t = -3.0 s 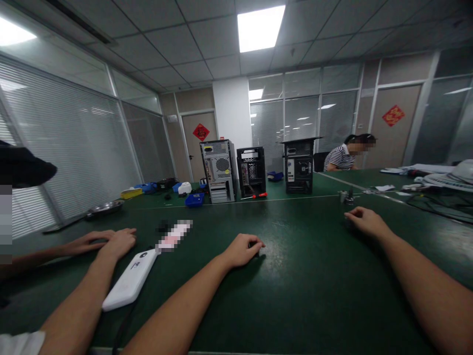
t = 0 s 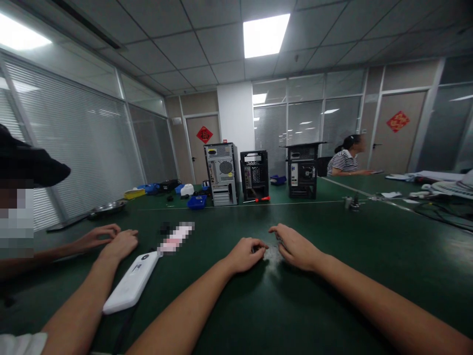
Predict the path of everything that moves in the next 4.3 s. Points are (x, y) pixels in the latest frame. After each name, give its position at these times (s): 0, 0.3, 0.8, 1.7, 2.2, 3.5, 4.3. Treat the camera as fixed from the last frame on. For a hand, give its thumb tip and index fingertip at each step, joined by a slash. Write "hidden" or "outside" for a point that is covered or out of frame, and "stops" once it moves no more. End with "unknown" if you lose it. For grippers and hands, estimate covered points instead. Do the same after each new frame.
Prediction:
small gray metal cylinder: (279, 240) (273, 253) hidden hidden (350, 229) stops
left hand: (265, 251)/(270, 251) (270, 257)/(267, 260) (269, 249)/(268, 258) (268, 250)/(268, 258) (269, 250)/(269, 258) (267, 250)/(268, 258) (255, 243)/(258, 245)
right hand: (280, 246)/(269, 234) (272, 260)/(267, 254) (280, 239)/(283, 243) (342, 215)/(341, 219) (355, 214)/(355, 211) (351, 221)/(350, 221) (350, 220)/(350, 222)

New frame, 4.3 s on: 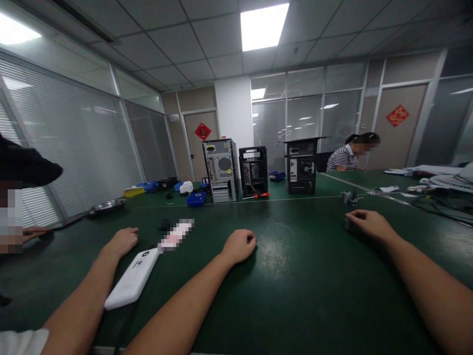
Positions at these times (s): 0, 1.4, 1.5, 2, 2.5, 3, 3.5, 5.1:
left hand: (255, 238)/(257, 240) (263, 244)/(265, 245) (264, 243)/(266, 242) (265, 243)/(264, 248) (264, 242)/(267, 242) (266, 239)/(267, 252) (239, 228)/(230, 218) (253, 241)/(250, 232)
right hand: (348, 215)/(348, 217) (301, 218)/(295, 206) (285, 227)/(278, 216) (270, 249)/(259, 241) (275, 238)/(265, 229) (268, 241)/(267, 239) (307, 222)/(312, 228) unknown

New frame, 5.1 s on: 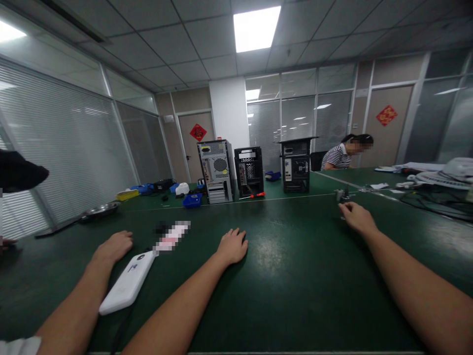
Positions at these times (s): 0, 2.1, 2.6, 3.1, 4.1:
left hand: (249, 241)/(246, 232) (249, 241)/(246, 232) (248, 241)/(245, 232) (264, 258)/(267, 257) (261, 245)/(265, 252)

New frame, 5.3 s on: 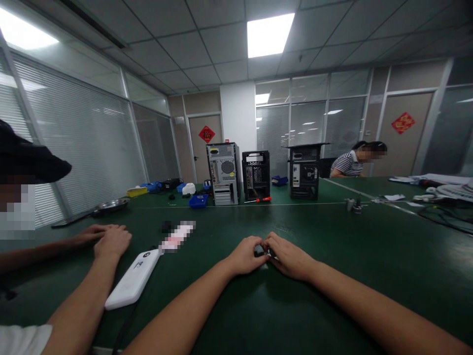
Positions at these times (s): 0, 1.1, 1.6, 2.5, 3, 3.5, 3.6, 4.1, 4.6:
small round metal part: (267, 253) (269, 250) (302, 244) (357, 232) (353, 235) stops
right hand: (272, 258)/(266, 253) (271, 248)/(269, 247) (332, 219)/(334, 222) (358, 217)/(363, 218) (351, 226)/(355, 229) (355, 229)/(359, 231) (355, 228)/(358, 228) (352, 226)/(356, 227) (353, 226)/(352, 228)

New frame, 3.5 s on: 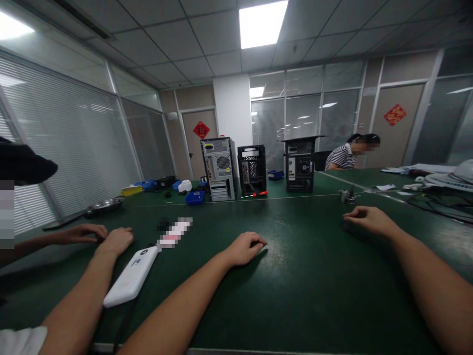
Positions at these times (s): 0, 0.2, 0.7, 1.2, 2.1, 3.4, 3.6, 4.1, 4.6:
small round metal part: (346, 224) (346, 224) (345, 223) (345, 224) (341, 221) (263, 241) (264, 242) (265, 244) hidden
left hand: (264, 247)/(268, 247) (264, 247)/(268, 246) (264, 247)/(268, 246) (263, 247)/(268, 246) (260, 248)/(262, 238) (263, 242)/(265, 242) (262, 239)/(262, 245) (268, 250)/(267, 249) (257, 234)/(257, 225)
right hand: (348, 219)/(351, 220) (348, 217)/(350, 217) (345, 215)/(348, 217) (346, 215)/(345, 217) (340, 221)/(338, 215) (270, 248)/(256, 234) (274, 240)/(260, 226) (268, 250)/(263, 244) (272, 236)/(271, 235)

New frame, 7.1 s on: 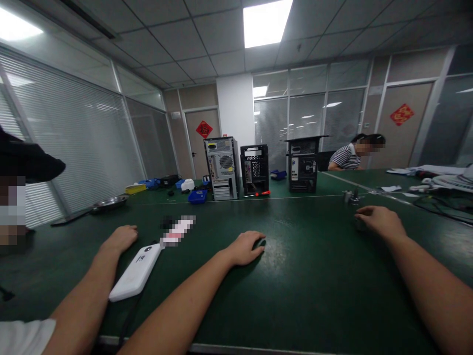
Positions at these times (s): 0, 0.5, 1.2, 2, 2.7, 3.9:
small round metal part: (359, 224) (357, 225) (353, 224) (351, 223) hidden (268, 243)
right hand: (358, 216)/(359, 214) (355, 215)/(357, 214) (351, 215)/(352, 214) (348, 214)/(349, 219) (318, 215)/(315, 217) (270, 247)/(260, 236)

